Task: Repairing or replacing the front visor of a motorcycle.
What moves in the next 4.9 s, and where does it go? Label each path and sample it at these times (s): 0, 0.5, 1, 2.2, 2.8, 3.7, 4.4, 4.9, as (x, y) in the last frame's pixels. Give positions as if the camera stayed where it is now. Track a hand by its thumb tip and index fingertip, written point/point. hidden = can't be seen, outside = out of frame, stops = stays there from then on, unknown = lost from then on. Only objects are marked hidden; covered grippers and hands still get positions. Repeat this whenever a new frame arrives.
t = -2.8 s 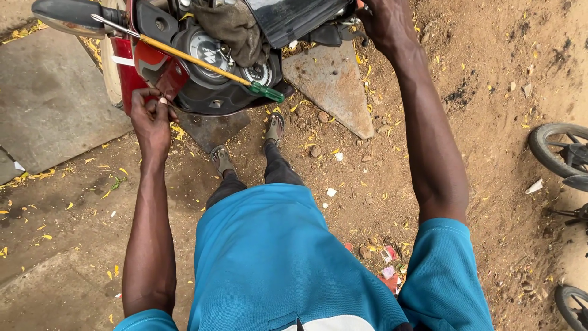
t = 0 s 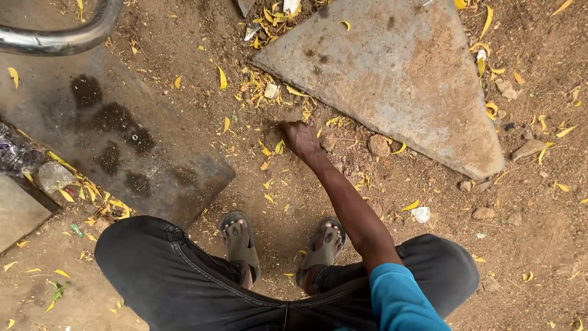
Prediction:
right hand: (283, 129)/(284, 134) (282, 129)/(284, 134) (271, 141)/(261, 141) outside outside outside unknown

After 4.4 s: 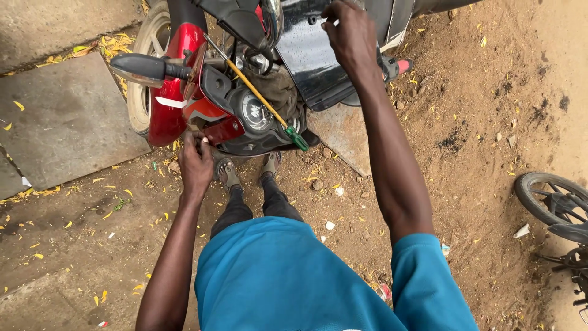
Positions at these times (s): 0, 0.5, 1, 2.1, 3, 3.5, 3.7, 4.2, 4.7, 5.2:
black curved motorcycle visor: (317, 57) (317, 57) (317, 57) (317, 57) (317, 57) (317, 57) (341, 49) (389, 103) (281, 210) (275, 170)
left hand: (204, 141)/(205, 137) (205, 144)/(205, 140) (206, 142)/(206, 136) (207, 140)/(206, 138) (205, 142)/(206, 139) (212, 141)/(211, 139) (214, 142)/(214, 139) (215, 144)/(221, 137) (216, 165)/(223, 131) (234, 180)/(225, 127)
right hand: (326, 21)/(325, 14) (318, 21)/(314, 14) (262, 129)/(262, 116) (383, 66)/(385, 55) (390, 62)/(389, 55) (362, 85)/(369, 73) (346, 104)/(347, 80) (463, 156)/(463, 150) (355, 209)/(352, 213) (335, 180)/(329, 179)

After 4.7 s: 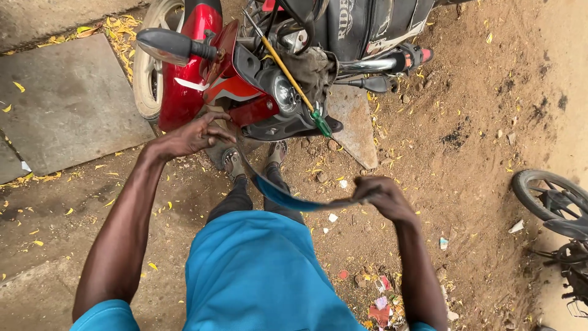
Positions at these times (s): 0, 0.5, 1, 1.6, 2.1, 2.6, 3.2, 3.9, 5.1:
black curved motorcycle visor: (287, 195) (280, 155) (275, 145) (275, 139) (270, 145) (273, 141) (272, 145) (274, 142) (268, 134)
left hand: (220, 147)/(228, 114) (237, 164)/(230, 110) (249, 155)/(228, 107) (251, 148)/(231, 113) (238, 147)/(227, 123) (251, 148)/(227, 115) (247, 146)/(227, 118) (249, 146)/(226, 117) (244, 143)/(227, 116)
right hand: (360, 197)/(355, 202) (339, 169)/(332, 169) (327, 179)/(326, 167) (316, 176)/(320, 167) (292, 165)/(297, 163) (286, 159)/(299, 157) (297, 121)/(292, 118) (288, 103)/(287, 92) (286, 114)/(288, 107)

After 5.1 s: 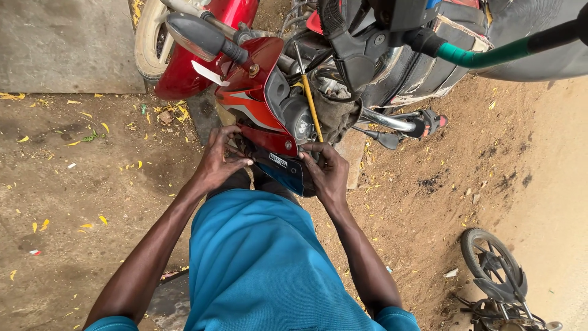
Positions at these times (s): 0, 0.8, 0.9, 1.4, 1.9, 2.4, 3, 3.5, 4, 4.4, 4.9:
black curved motorcycle visor: (278, 170) (276, 177) (277, 181) (271, 188) (267, 192) (261, 189) (238, 174) (235, 168) (241, 164) (243, 155) (243, 162)
left hand: (249, 163)/(240, 129) (245, 161)/(242, 132) (244, 159)/(243, 133) (242, 154)/(244, 133) (241, 157)/(242, 134) (240, 152)/(245, 131) (239, 150)/(251, 127) (233, 148)/(252, 130) (236, 149)/(257, 129) stops
right hand: (303, 155)/(306, 148) (281, 169)/(277, 163) (272, 175)/(274, 166) (258, 161)/(257, 156) (255, 161)/(252, 160) (250, 163)/(250, 154) (248, 160)/(247, 151) (239, 160)/(242, 150) (243, 161)/(245, 151) (244, 162)/(247, 152) (264, 167)/(264, 163)

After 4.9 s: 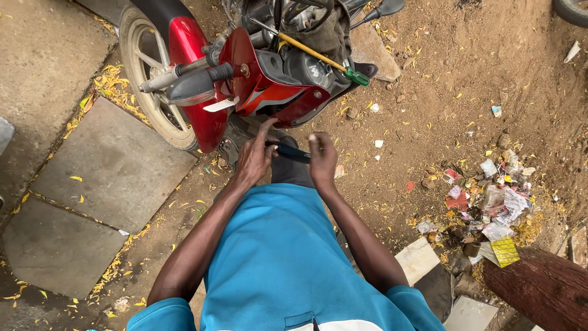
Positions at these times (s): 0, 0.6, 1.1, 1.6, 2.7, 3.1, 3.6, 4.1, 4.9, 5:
black curved motorcycle visor: (288, 152) (295, 153) (296, 150) (292, 151) (208, 81) (152, 118) (152, 142) (112, 145) (141, 123) (145, 121)
left hand: (274, 147)/(273, 118) (274, 149)/(275, 119) (273, 147)/(272, 118) (273, 147)/(273, 117) (180, 50)/(175, 38) (176, 29)/(170, 25) (192, 47)/(185, 53) (218, 160)/(213, 166) (240, 192)/(236, 195) (234, 190)/(229, 191)
right hand: (309, 140)/(307, 137) (289, 160)/(288, 154) (282, 159)/(282, 153) (310, 170)/(310, 165) (309, 163)/(308, 159) (302, 136)/(300, 132) (283, 113)/(280, 112) (267, 100)/(264, 95) (273, 94)/(269, 82) (276, 85)/(275, 79)

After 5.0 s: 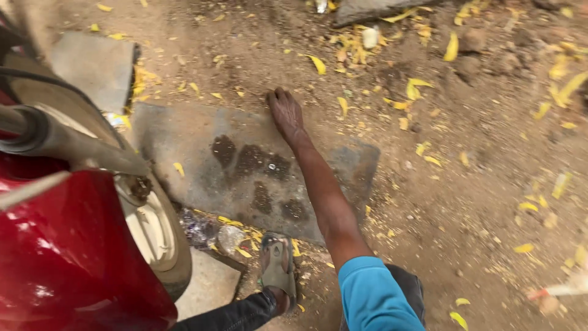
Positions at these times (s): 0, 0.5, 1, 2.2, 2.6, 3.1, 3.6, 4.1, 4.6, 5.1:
black curved motorcycle visor: (83, 301) (85, 286) outside outside outside outside outside outside outside outside
small silver screw: hidden (316, 105) hidden outside outside outside outside outside hidden hidden
left hand: (277, 257)/(280, 252) (234, 287)/(238, 275) outside outside outside outside outside outside outside outside
right hand: (274, 104)/(269, 95) (319, 110)/(309, 102) outside outside outside outside outside outside outside outside

